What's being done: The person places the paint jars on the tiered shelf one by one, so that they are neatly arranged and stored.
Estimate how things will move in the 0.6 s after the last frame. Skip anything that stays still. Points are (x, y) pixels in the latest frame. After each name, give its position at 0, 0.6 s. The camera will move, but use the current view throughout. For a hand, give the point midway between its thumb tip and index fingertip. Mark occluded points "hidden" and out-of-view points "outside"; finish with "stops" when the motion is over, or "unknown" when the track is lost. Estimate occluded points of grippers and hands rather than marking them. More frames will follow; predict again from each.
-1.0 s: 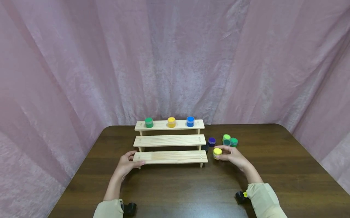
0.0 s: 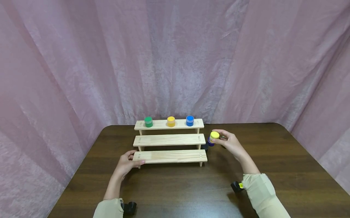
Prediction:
lemon yellow paint jar: (214, 137) (201, 132)
right hand: (210, 135) (198, 130)

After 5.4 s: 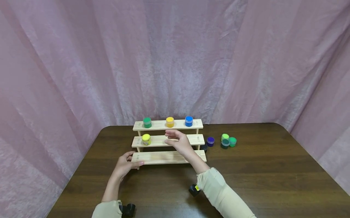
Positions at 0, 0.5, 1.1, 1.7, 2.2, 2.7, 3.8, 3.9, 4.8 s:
right hand: (164, 136) (177, 136) (188, 135) (198, 135) (205, 134) (206, 138) (202, 146) stops

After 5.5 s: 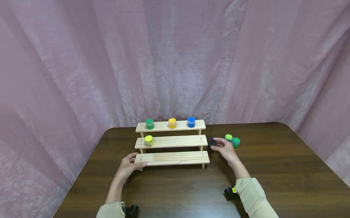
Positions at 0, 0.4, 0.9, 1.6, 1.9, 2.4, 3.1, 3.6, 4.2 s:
black paint jar: (212, 143) (217, 137) (215, 133) (202, 132) (198, 132) (186, 134) (177, 135) (174, 139) (174, 139)
right hand: (210, 142) (215, 135) (213, 131) (201, 130) (196, 130) (185, 132) (175, 134) (173, 134) (177, 132)

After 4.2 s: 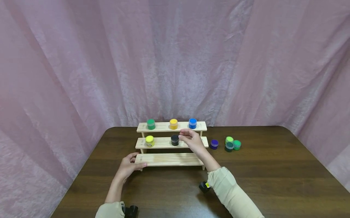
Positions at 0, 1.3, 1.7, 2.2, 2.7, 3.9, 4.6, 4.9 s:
right hand: (178, 133) (200, 132) (208, 133) (213, 133) (216, 136) (211, 141) stops

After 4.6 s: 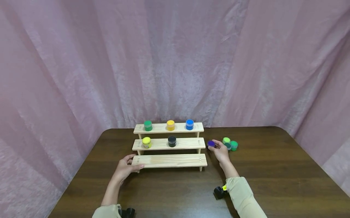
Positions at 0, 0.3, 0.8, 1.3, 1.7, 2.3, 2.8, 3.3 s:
purple paint jar: (211, 145) (211, 145) (211, 143) (212, 139) (213, 137) (208, 133) (198, 137) (192, 140)
right hand: (209, 143) (208, 143) (209, 141) (211, 136) (211, 133) (206, 131) (196, 135) (192, 135)

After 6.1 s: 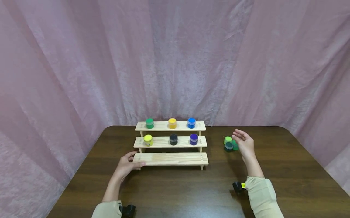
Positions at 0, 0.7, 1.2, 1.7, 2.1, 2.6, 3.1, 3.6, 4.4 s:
dark teal paint jar: (229, 147) (229, 147) (229, 147) (227, 147) (227, 147) (227, 147) (226, 147) (226, 145) (222, 139)
right hand: (232, 132) (230, 138) (229, 140) (227, 142) (223, 143) (223, 145) (223, 145) (222, 143) (219, 136)

